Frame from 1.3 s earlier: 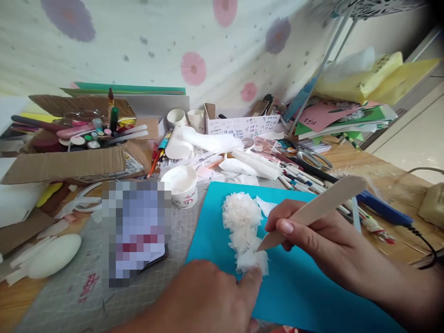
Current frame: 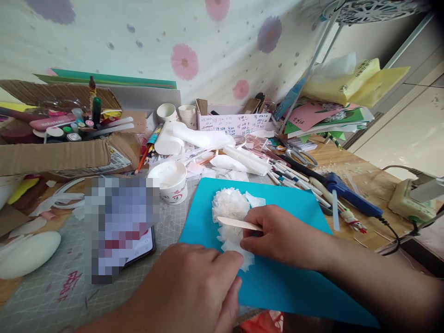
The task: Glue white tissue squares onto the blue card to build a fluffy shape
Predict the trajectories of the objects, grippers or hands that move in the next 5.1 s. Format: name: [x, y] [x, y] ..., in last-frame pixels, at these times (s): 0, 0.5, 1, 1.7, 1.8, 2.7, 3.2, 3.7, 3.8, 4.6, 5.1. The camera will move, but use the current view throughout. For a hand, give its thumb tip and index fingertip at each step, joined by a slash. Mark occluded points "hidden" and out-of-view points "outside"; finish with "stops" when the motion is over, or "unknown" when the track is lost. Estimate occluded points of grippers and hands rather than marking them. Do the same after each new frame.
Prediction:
wooden craft stick: [241, 224] [295, 185] [274, 218] [271, 232] [275, 236] [299, 225] [296, 241] [257, 233] [250, 233] [344, 250] [288, 192]
left hand: [228, 284]/[236, 283] [225, 287]/[239, 267] [223, 265]/[216, 283] [219, 244]/[217, 257] [219, 248]/[217, 258] [226, 251]/[226, 253] [225, 241]/[225, 249] [227, 241]/[227, 245] [227, 241]/[226, 245] [233, 280]/[247, 264] [221, 247]/[230, 249]
right hand: [246, 242]/[256, 246] [261, 188]/[254, 217] [238, 228]/[240, 236] [236, 237]/[240, 249] [236, 238]/[241, 249] [263, 242]/[258, 245] [256, 254]/[251, 261] [232, 244]/[232, 252] [229, 243]/[231, 253] [304, 260]/[292, 261] [287, 201]/[287, 211]

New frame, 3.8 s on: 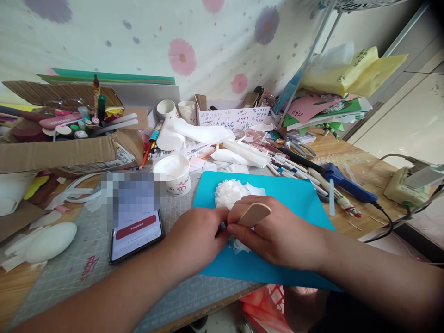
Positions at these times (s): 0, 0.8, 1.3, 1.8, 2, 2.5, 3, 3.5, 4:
wooden craft stick: [250, 217] [333, 228] [284, 182] [252, 190] [251, 189] [246, 185] [280, 162] [275, 183] [276, 194]
blue hot glue gun: [345, 184] [345, 184] [345, 184] [345, 184] [345, 184] [345, 184] [345, 184] [345, 184] [335, 176]
white tissue square: [256, 191] [256, 191] [256, 191] [257, 195] [251, 185] [254, 194] [260, 186] [266, 202] [266, 202]
left hand: [229, 228]/[229, 232] [236, 261]/[248, 247] [224, 232]/[232, 234] [220, 222]/[224, 222] [219, 218]/[221, 223] [215, 210]/[219, 217] [214, 207]/[220, 211] [212, 204]/[217, 211] [211, 202]/[211, 212]
right hand: [231, 227]/[233, 236] [299, 239]/[289, 241] [284, 189]/[285, 198] [258, 203]/[259, 199] [258, 195]/[260, 200] [254, 198]/[255, 198] [267, 182]/[272, 187] [283, 201]/[271, 176] [341, 183]/[340, 177]

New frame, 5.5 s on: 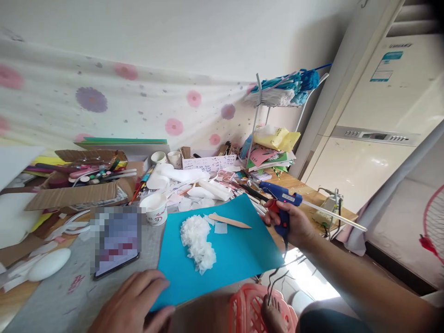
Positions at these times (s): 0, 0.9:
blue hot glue gun: [281, 197] [259, 221]
left hand: [167, 306]/[170, 289] [207, 270]/[214, 249]
right hand: [274, 199]/[265, 208] [251, 232]/[248, 230]

